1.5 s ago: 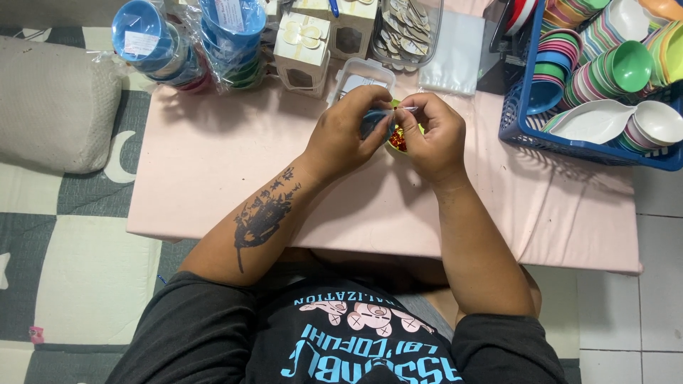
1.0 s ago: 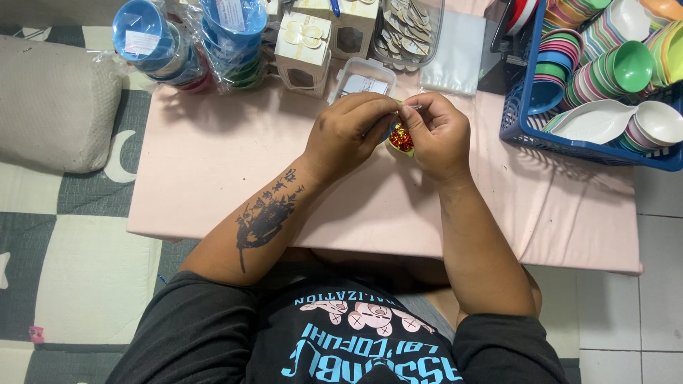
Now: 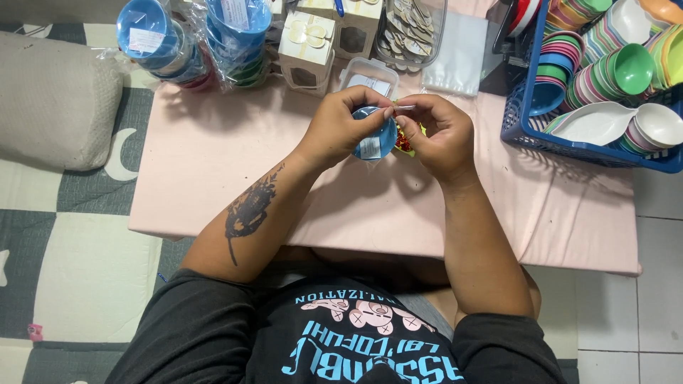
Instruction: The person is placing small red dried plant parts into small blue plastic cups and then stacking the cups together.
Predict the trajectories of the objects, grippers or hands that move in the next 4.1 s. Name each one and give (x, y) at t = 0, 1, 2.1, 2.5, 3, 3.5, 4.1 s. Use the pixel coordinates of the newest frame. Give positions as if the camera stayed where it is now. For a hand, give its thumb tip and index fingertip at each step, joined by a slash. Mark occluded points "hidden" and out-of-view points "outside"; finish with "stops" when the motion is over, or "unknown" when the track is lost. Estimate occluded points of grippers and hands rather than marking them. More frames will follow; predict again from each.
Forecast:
right hand: (397, 117)/(400, 101) (398, 108)/(402, 102) (402, 111)/(407, 114) (399, 115)/(406, 116) (401, 112)/(407, 113) stops

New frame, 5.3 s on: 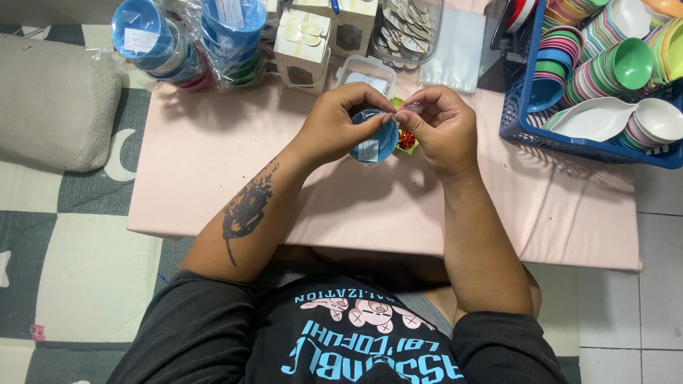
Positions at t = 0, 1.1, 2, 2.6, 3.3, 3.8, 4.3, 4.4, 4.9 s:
blue cup in clear bag: (374, 137) (382, 127) (390, 117) (262, 118) (260, 102) (121, 26) (167, 74) (214, 109) (278, 143)
left hand: (387, 117)/(393, 107) (385, 110)/(389, 82) (398, 137)/(397, 90) (266, 146)/(263, 108) (255, 126)/(258, 117) (110, 35)/(94, 35) (163, 102)/(151, 105) (211, 135)/(198, 140) (268, 150)/(253, 147)
right hand: (395, 111)/(409, 100) (413, 105)/(416, 109) (428, 92)/(422, 92) (423, 93)/(418, 82) (409, 102)/(405, 92) (403, 112)/(402, 100) (400, 114)/(401, 101) (399, 111)/(399, 101) (392, 115)/(395, 105)

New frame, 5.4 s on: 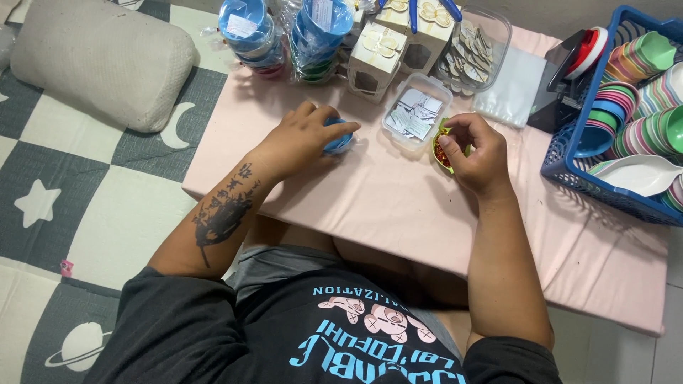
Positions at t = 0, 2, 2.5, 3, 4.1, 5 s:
blue cup in clear bag: (338, 137) hidden (260, 19) (258, 12) (241, 18) (241, 18)
right hand: (443, 134)/(447, 126) (440, 144)/(444, 134) stops

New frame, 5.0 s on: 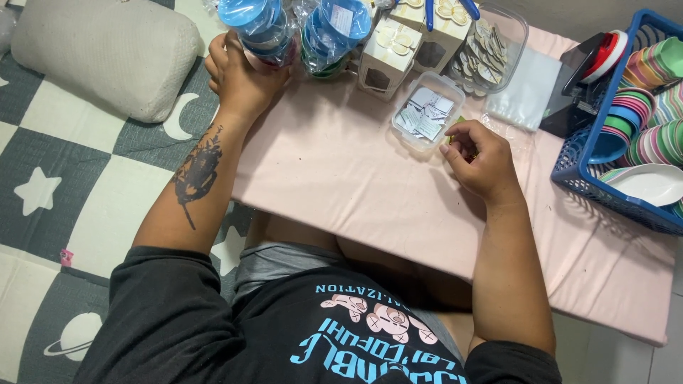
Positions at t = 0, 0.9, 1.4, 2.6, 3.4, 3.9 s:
blue cup in clear bag: (246, 10) (241, 7) (235, 20) (265, 13) outside outside
stack of bagged multicolored cups: (267, 43) (265, 35) (262, 44) (276, 55) (272, 49) (272, 51)
left hand: (295, 65)/(244, 30) (292, 63)/(264, 38) (289, 69)/(263, 54) (294, 93)/(263, 60) (279, 83)/(251, 45) (253, 33)/(233, 8)
right hand: (446, 149)/(449, 138) (446, 150)/(448, 139) (425, 139)/(438, 124) (311, 74)/(287, 23) (291, 64)/(278, 35) (299, 66)/(283, 37)

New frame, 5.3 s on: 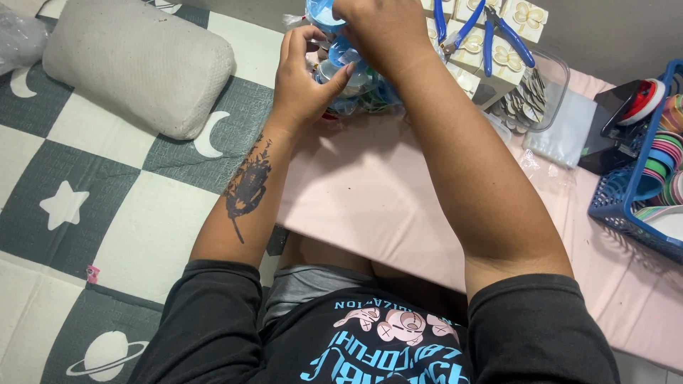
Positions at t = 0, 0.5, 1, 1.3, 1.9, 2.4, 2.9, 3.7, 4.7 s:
blue cup in clear bag: (323, 13) (333, 15) (337, 30) (341, 22) (428, 87) (380, 167) (372, 179) stops
stack of bagged multicolored cups: (341, 81) (341, 82) (337, 81) (341, 83) (343, 76) (344, 77) (341, 72) (329, 90) (328, 67)
blue cup in clear bag: (423, 80) (423, 80) (423, 80) (423, 80) (423, 80) (423, 80) (406, 150) (401, 187) (401, 187)
left hand: (351, 66)/(324, 38) (352, 75)/(325, 44) (352, 78)/(324, 40) (354, 79)/(336, 37) (368, 63)/(339, 43) (363, 47)/(334, 42) (347, 68)/(325, 35) (345, 117)/(283, 69) (332, 102)/(297, 48)
right hand: (353, 17)/(350, 20) (359, 18)/(360, 18) (372, 42)/(368, 44) (373, 32)/(370, 29) (427, 122)/(435, 126) (377, 183)/(389, 181) (388, 125)/(394, 96) (349, 82)/(354, 86) (336, 87)/(334, 45)

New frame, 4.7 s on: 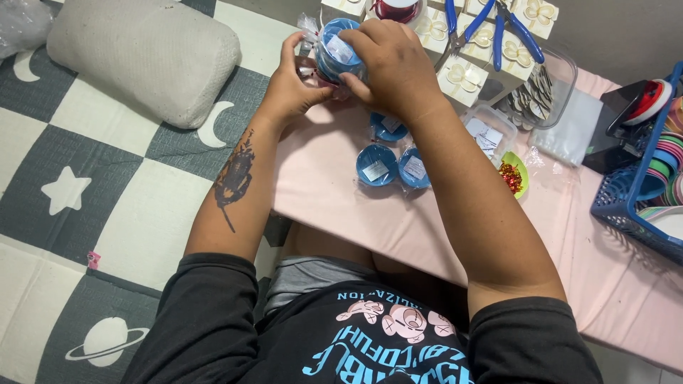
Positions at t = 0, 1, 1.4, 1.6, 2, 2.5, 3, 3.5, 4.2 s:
stack of bagged multicolored cups: (337, 57) (323, 77) (355, 90) (376, 104) (394, 125) (394, 133) (394, 140) (398, 144) (392, 141)
left hand: (339, 92)/(306, 36) (323, 107)/(301, 47) (321, 99)/(298, 53) (336, 98)/(334, 71) (385, 136)/(368, 92) (395, 153)/(381, 104) (396, 161)/(387, 109) (398, 165)/(392, 119) (395, 161)/(387, 110)
right hand: (345, 76)/(345, 33) (325, 107)/(320, 46) (354, 116)/(384, 56) (376, 127)/(413, 76) (400, 146)/(437, 94) (402, 151)/(427, 108) (396, 167)/(420, 116) (431, 146)/(428, 119) (383, 166)/(418, 123)

